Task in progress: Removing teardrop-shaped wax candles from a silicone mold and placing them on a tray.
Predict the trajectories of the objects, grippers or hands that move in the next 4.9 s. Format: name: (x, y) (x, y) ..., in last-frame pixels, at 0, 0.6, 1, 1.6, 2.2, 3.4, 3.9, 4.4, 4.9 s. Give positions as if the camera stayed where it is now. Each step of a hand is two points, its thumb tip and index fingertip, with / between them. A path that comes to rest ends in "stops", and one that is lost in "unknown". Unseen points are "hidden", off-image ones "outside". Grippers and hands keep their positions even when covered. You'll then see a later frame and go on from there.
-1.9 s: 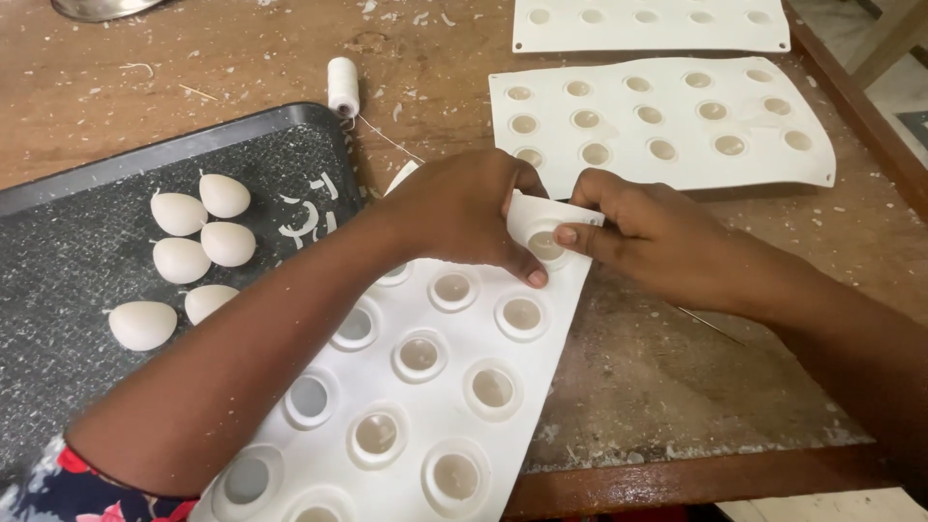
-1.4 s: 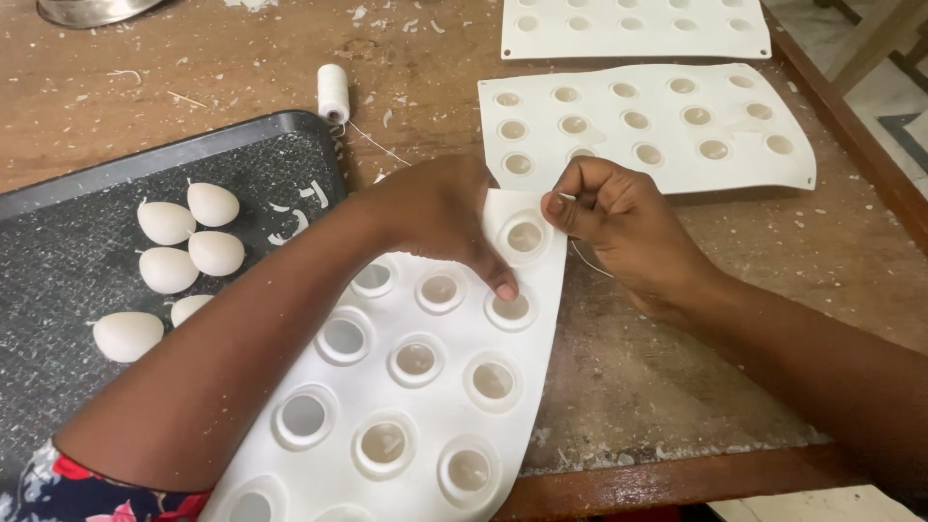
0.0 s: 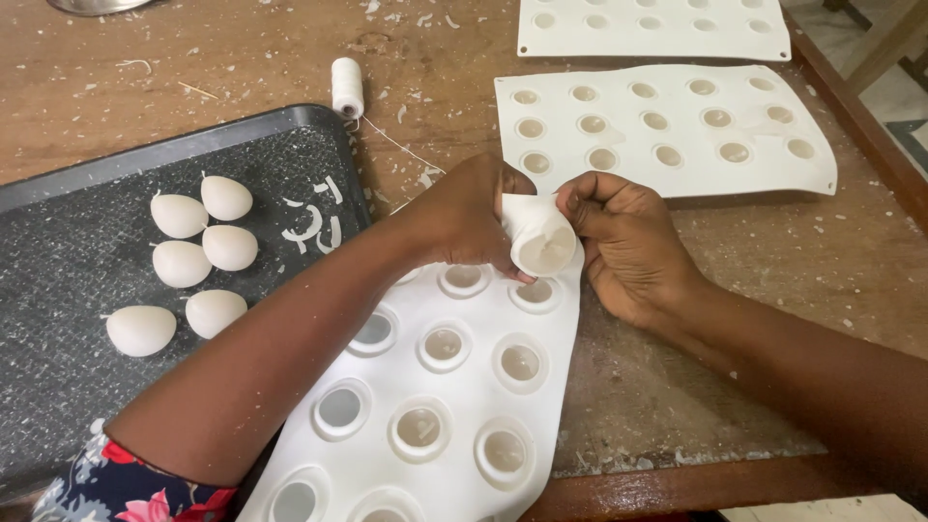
white silicone mold: (432, 355) (430, 355) (430, 354) (433, 353) (432, 352) (407, 371) (407, 371) (407, 371) (426, 356)
teardrop wax candle: (548, 252) (572, 239) (580, 236) (626, 196) (626, 188) (423, 292) (345, 293) (240, 168) (237, 186)
left hand: (522, 283)/(525, 241) (521, 281)/(536, 225) (519, 279)/(531, 232) (524, 276)/(532, 210) (543, 279)/(550, 242) (414, 238)/(426, 185) (444, 303)/(465, 233) (268, 181)/(253, 156) (393, 211)/(389, 173)
right hand: (564, 194)/(563, 204) (567, 200)/(560, 206) (543, 277)/(559, 192) (628, 162)/(605, 159) (630, 146)/(598, 145) (530, 272)/(541, 208) (520, 290)/(510, 254) (520, 305)/(501, 315) (576, 196)/(572, 169)

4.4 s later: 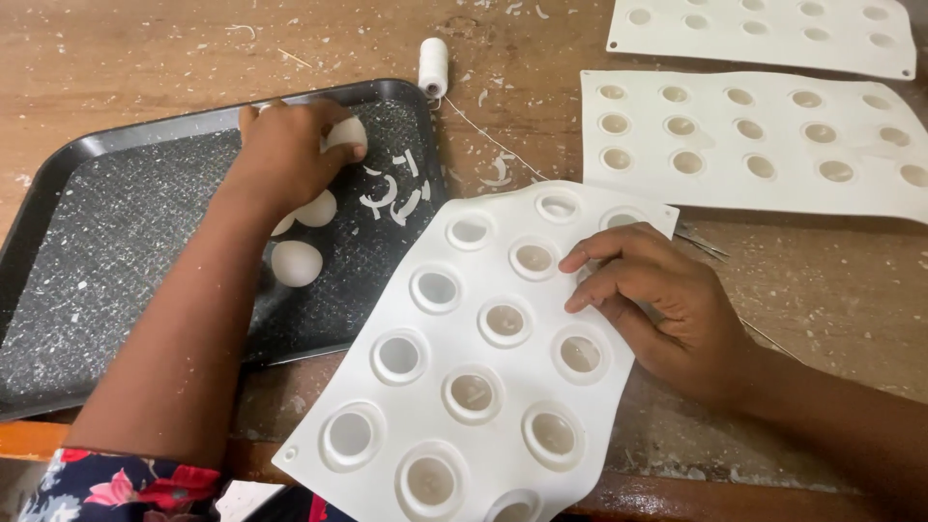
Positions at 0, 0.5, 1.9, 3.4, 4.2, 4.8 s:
white silicone mold: (486, 345) (496, 339) (494, 331) (500, 334) stops
teardrop wax candle: (347, 138) (392, 149) stops
left hand: (359, 154)/(348, 129) (480, 194)/(479, 157) (510, 212)/(503, 160) (585, 325)/(593, 256) (582, 317)/(591, 270) (583, 308)/(581, 287)
right hand: (599, 302)/(580, 308) (670, 198)/(669, 170) (694, 249)/(630, 254) (640, 299)/(614, 289) (639, 263)/(669, 327) (641, 259)/(619, 285)

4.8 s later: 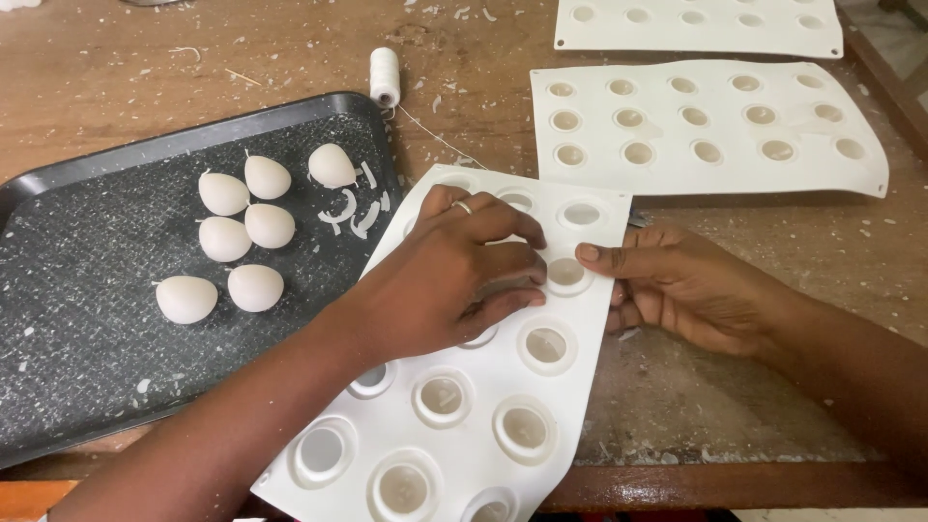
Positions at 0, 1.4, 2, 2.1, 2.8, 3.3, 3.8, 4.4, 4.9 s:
white silicone mold: (464, 336) (470, 321) (469, 316) (471, 316) (477, 319) stops
left hand: (537, 307)/(534, 287) (547, 304)/(551, 223) (553, 293)/(553, 188) (553, 292)/(551, 214) (562, 303)/(552, 233) (566, 288)/(569, 169) (577, 307)/(565, 169) (582, 314)/(566, 170) (582, 314)/(583, 183)
right hand: (592, 254)/(575, 280) (611, 244)/(567, 241) (604, 231)/(563, 236) (605, 230)/(568, 238) (599, 226)/(558, 259) (607, 219)/(563, 237) (614, 214)/(566, 224) (595, 239)/(570, 231) (589, 246)/(572, 244)

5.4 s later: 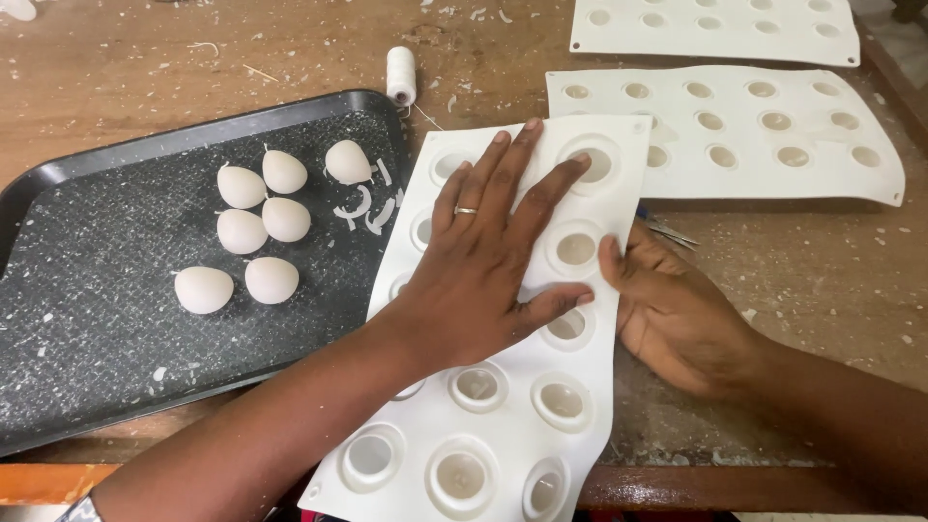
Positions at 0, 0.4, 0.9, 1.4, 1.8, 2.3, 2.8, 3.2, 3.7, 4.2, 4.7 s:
white silicone mold: (486, 316) (492, 316) (500, 316) (510, 325) (507, 329) (511, 326) (510, 327) (512, 330) (513, 329) (494, 325) (491, 323)
teardrop wax candle: (576, 248) (579, 252) (595, 254) (597, 265) (595, 272) (591, 290) (593, 286) (600, 288) (609, 292) (586, 234) (571, 235)
left hand: (593, 297)/(575, 160) (596, 298)/(584, 163) (608, 302)/(573, 144) (586, 316)/(551, 150) (583, 322)/(564, 217) (563, 326)/(562, 218) (572, 331)/(560, 229) (577, 339)/(564, 244) (574, 346)/(550, 203) (584, 314)/(604, 187) (562, 268)/(587, 198)
right hand: (607, 235)/(566, 211) (628, 218)/(580, 222) (621, 202)/(578, 221) (609, 214)/(589, 220) (604, 216)/(576, 224) (604, 226)/(572, 232) (605, 220)/(568, 230) (603, 227)/(571, 228) (604, 233)/(574, 226) (595, 214)/(563, 207) (593, 229)/(568, 208)

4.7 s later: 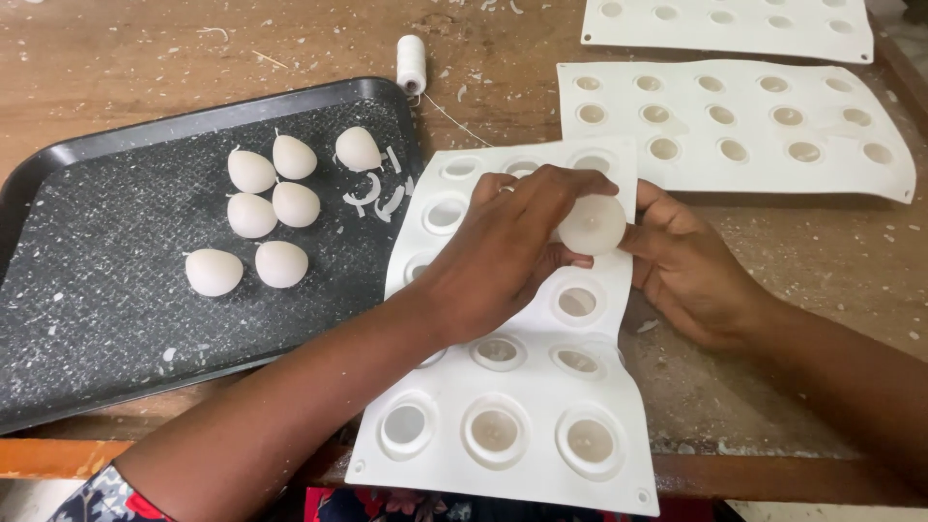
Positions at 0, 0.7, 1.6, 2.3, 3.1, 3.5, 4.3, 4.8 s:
white silicone mold: (505, 312) (504, 308) (502, 312) (504, 314) (507, 310) (503, 312) (512, 293) (523, 302)
teardrop wax candle: (592, 223) (518, 148) (506, 143) (203, 119) (195, 192) stops
left hand: (580, 257)/(608, 186) (535, 180)/(521, 119) (532, 171)/(510, 112) (241, 145)/(229, 97) (162, 155)/(198, 94) (438, 168)/(372, 222) (500, 251)/(504, 168) (520, 273)/(522, 189)
right hand: (610, 219)/(584, 198) (593, 237)/(588, 214) (593, 248)/(594, 237) (593, 251)/(591, 246) (612, 223)/(607, 223) (648, 192)/(633, 255) (641, 214)/(623, 171) (650, 203)/(725, 108)

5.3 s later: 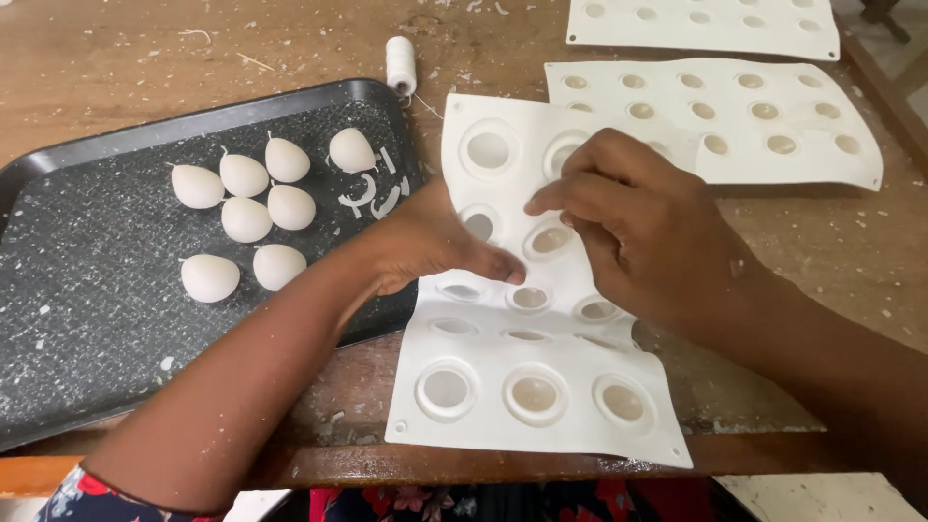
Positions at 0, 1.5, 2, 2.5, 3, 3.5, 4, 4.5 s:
left hand: (516, 279)/(530, 200) (502, 285)/(512, 206) (496, 288)/(513, 217) (493, 286)/(515, 219) (500, 276)/(518, 223) (493, 278)/(519, 228) (496, 277)/(517, 215) (497, 269)/(514, 185)
right hand: (575, 217)/(537, 209) (545, 270)/(542, 242) (540, 279)/(520, 236) (546, 276)/(534, 252) (542, 255)/(539, 238) (542, 269)/(532, 252) (576, 208)/(560, 176) (603, 180)/(633, 97)

